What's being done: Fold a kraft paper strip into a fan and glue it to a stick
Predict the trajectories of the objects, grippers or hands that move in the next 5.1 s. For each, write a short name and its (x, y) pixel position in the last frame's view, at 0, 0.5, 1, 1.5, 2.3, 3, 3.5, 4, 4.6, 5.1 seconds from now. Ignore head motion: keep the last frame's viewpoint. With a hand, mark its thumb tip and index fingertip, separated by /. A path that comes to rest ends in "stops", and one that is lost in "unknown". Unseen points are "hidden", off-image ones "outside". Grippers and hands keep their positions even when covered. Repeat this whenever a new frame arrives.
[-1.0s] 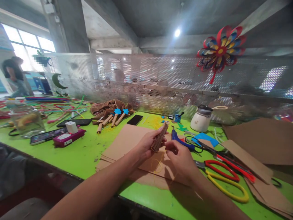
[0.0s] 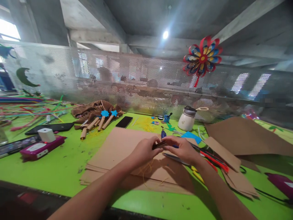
folded kraft paper strip: (159, 145) (159, 150) (160, 147) (162, 146) (163, 148) (158, 144) (153, 135) (152, 136) (149, 131) (148, 132)
thin yellow string: (146, 170) (145, 168) (146, 168) (148, 171) (149, 175) (153, 169) (150, 163) (149, 163) (147, 163) (150, 162)
left hand: (163, 150)/(160, 146) (159, 153)/(163, 149) (156, 159)/(162, 149) (159, 157)/(162, 153) (167, 157)/(167, 154) (160, 139)/(162, 141) (153, 132)/(155, 133) (152, 132)/(153, 132) (147, 127)/(148, 127) (146, 127)/(148, 129)
right hand: (166, 148)/(161, 141) (171, 147)/(168, 143) (172, 144)/(169, 141) (170, 140)/(166, 133) (167, 136)/(169, 143) (163, 139)/(163, 145) (158, 150)/(155, 146) (159, 152)/(154, 148) (159, 151)/(157, 144) (158, 149)/(156, 148)

